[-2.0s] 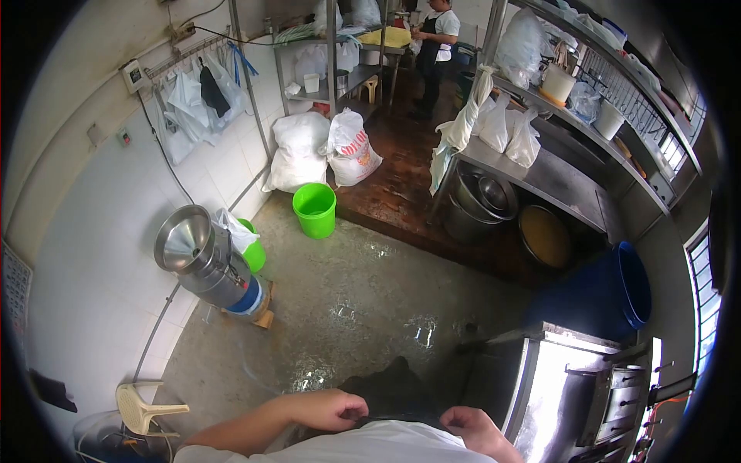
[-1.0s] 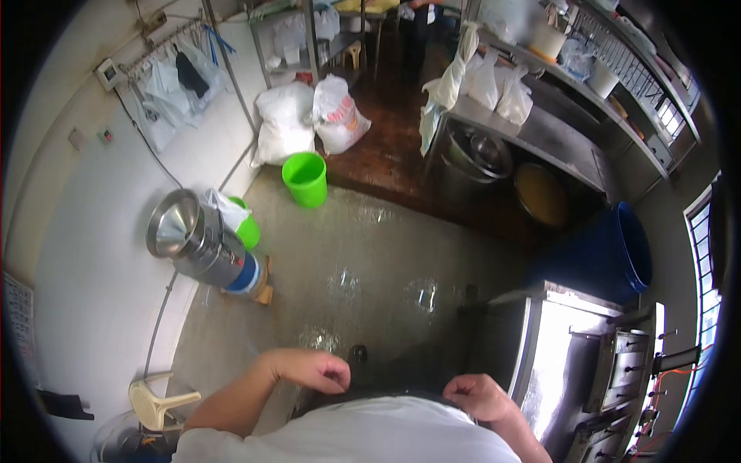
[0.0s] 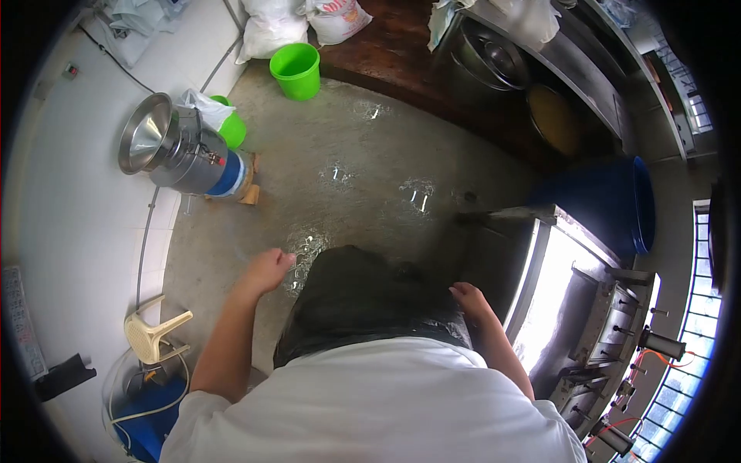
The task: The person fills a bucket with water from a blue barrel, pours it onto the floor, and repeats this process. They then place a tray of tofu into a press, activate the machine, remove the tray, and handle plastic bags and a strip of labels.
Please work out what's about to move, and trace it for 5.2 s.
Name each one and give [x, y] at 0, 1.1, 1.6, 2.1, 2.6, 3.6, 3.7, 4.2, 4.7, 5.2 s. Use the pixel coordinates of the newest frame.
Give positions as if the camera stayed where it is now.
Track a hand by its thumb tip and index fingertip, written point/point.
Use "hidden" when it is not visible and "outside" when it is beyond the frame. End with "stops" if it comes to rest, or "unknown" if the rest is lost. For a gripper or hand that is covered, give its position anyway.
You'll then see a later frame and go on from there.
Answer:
left hand: [291, 255]/[282, 262] [425, 363]/[452, 350] [368, 262]/[359, 234] [385, 261]/[402, 228] [345, 206]/[341, 188] unknown
right hand: [450, 288]/[454, 282] [452, 315]/[457, 316] [451, 272]/[451, 275] [366, 258]/[353, 244] [322, 216]/[326, 194] [364, 46]/[367, 47] [352, 39]/[358, 40] [324, 44]/[335, 47] [334, 48]/[346, 54] [381, 89]/[386, 96]

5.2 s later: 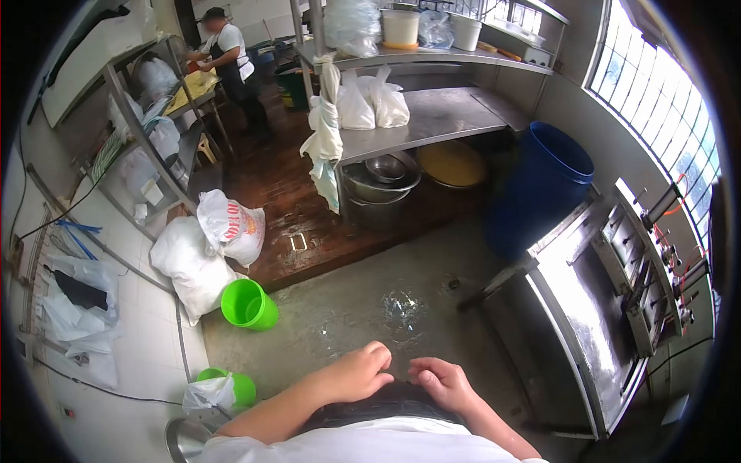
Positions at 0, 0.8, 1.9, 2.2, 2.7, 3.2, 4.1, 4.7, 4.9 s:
left hand: [393, 378]/[387, 364] [418, 380]/[430, 370] [416, 374]/[421, 368] [415, 372]/[423, 364] [416, 369]/[407, 359] [370, 341]/[378, 333] [305, 285]/[298, 284] [328, 189]/[321, 188] [324, 189]/[319, 188]
right hand: [418, 369]/[415, 360] [421, 383]/[404, 375] [417, 373]/[397, 350] [412, 369]/[398, 348] [411, 365]/[410, 339] [400, 337]/[407, 320] [330, 265]/[334, 250] [360, 142]/[362, 131] [361, 123]/[364, 110]

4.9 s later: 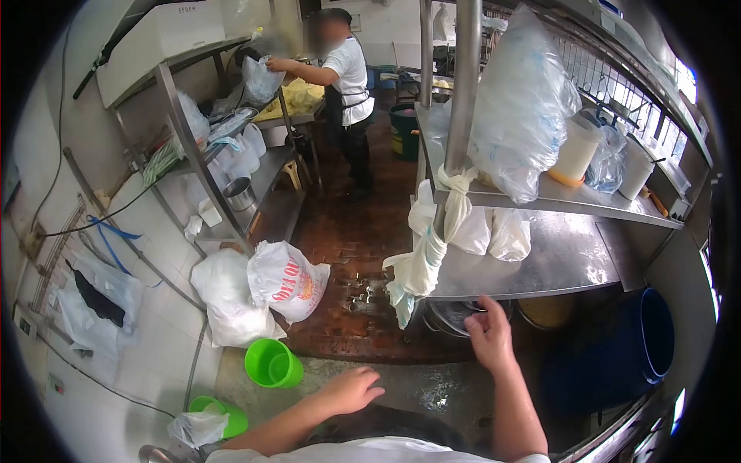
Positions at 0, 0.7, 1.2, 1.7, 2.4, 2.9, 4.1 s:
large clear plastic bag of containers: [521, 110] [523, 103] [532, 111] [571, 150] [547, 340] [598, 433] hidden
left hand: [381, 389]/[377, 377] [361, 369]/[358, 358] [366, 377]/[361, 364] [377, 389]/[372, 374] [481, 369]/[490, 366] [534, 444]/[536, 428] outside
right hand: [469, 320]/[484, 295] [506, 148]/[546, 133] [530, 153]/[551, 144] [567, 192]/[579, 176] [535, 387]/[550, 366] [574, 461]/[583, 450] outside

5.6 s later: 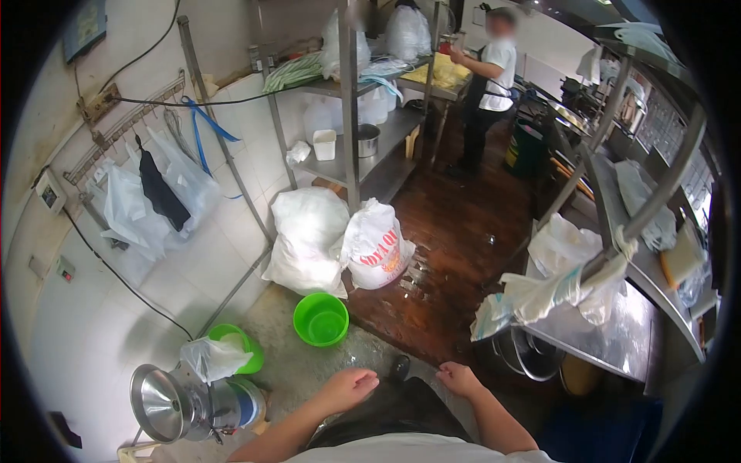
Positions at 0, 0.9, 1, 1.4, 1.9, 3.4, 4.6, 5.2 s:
strip of printed labels: [380, 84] [380, 84] [380, 84] hidden hidden [389, 84] [456, 394] outside
left hand: [377, 382]/[375, 375] [351, 213]/[342, 203] [340, 206]/[332, 196] [310, 207]/[305, 205] [302, 209]/[298, 209] [331, 66]/[314, 57] [471, 374]/[467, 377] outside
right hand: [439, 373]/[443, 368] [375, 103]/[381, 98] [372, 92]/[377, 80] [378, 85]/[369, 77] [381, 76]/[374, 72] [388, 75]/[384, 71] [448, 421]/[475, 416] outside

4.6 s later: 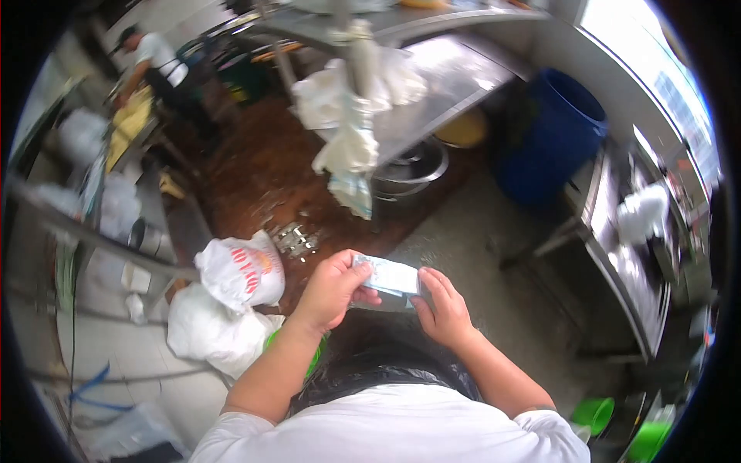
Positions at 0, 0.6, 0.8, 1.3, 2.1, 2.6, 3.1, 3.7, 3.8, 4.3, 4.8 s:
strip of printed labels: [390, 278] [485, 320] [482, 317] [455, 309] [414, 304] [396, 308] [425, 315] [488, 322] [502, 323] [566, 297] [619, 277]
left hand: [368, 261]/[371, 265] [489, 310]/[488, 307] [480, 289]/[479, 285] [454, 283]/[454, 283] [382, 285]/[376, 285] [379, 291]/[382, 283] [417, 284]/[417, 280] [488, 299]/[486, 292] [505, 300]/[502, 294] [569, 273]/[565, 275] [628, 261]/[624, 262]
right hand: [416, 297]/[422, 270] [489, 319]/[482, 310] [486, 306]/[481, 303] [461, 306]/[454, 294] [412, 298]/[406, 292] [391, 304]/[381, 296] [426, 315]/[413, 296] [489, 321]/[480, 310] [501, 321]/[492, 310] [571, 293]/[563, 284] [624, 270]/[617, 263]

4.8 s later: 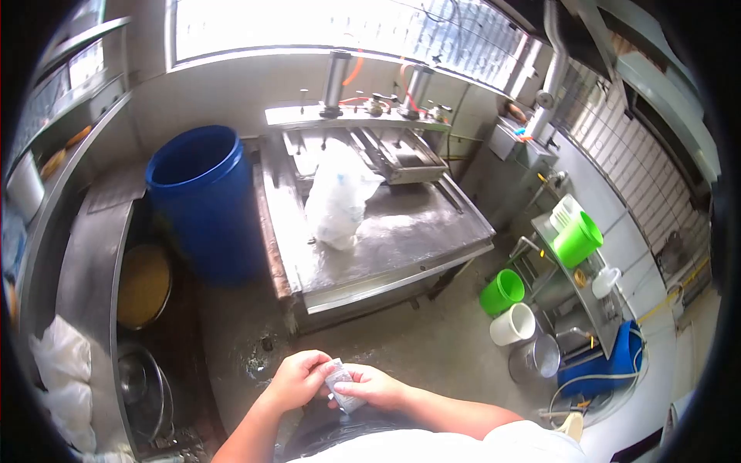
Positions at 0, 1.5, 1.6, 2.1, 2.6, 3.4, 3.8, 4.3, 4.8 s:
large clear plastic bag of containers: [340, 194] [340, 194] [340, 194] [340, 194] [340, 194] [343, 195] [341, 201] [343, 204] [359, 188]
strip of printed labels: [343, 385] [388, 344] [369, 361] [302, 400] [338, 322] [425, 214] [418, 222] [399, 222] [389, 236]
left hand: [332, 363]/[331, 362] [368, 336]/[364, 335] [350, 356]/[347, 353] [273, 404]/[272, 400] [314, 337]/[310, 334] [352, 203]/[318, 173] [346, 206]/[326, 191] [341, 222]/[312, 201] [374, 228]/[366, 212]
right hand: [337, 384]/[324, 376] [392, 349]/[365, 350] [374, 365]/[350, 367] [294, 400]/[289, 400] [335, 319]/[324, 321] [424, 209]/[418, 209] [417, 216]/[410, 216] [401, 210]/[389, 213] [388, 231]/[376, 233]

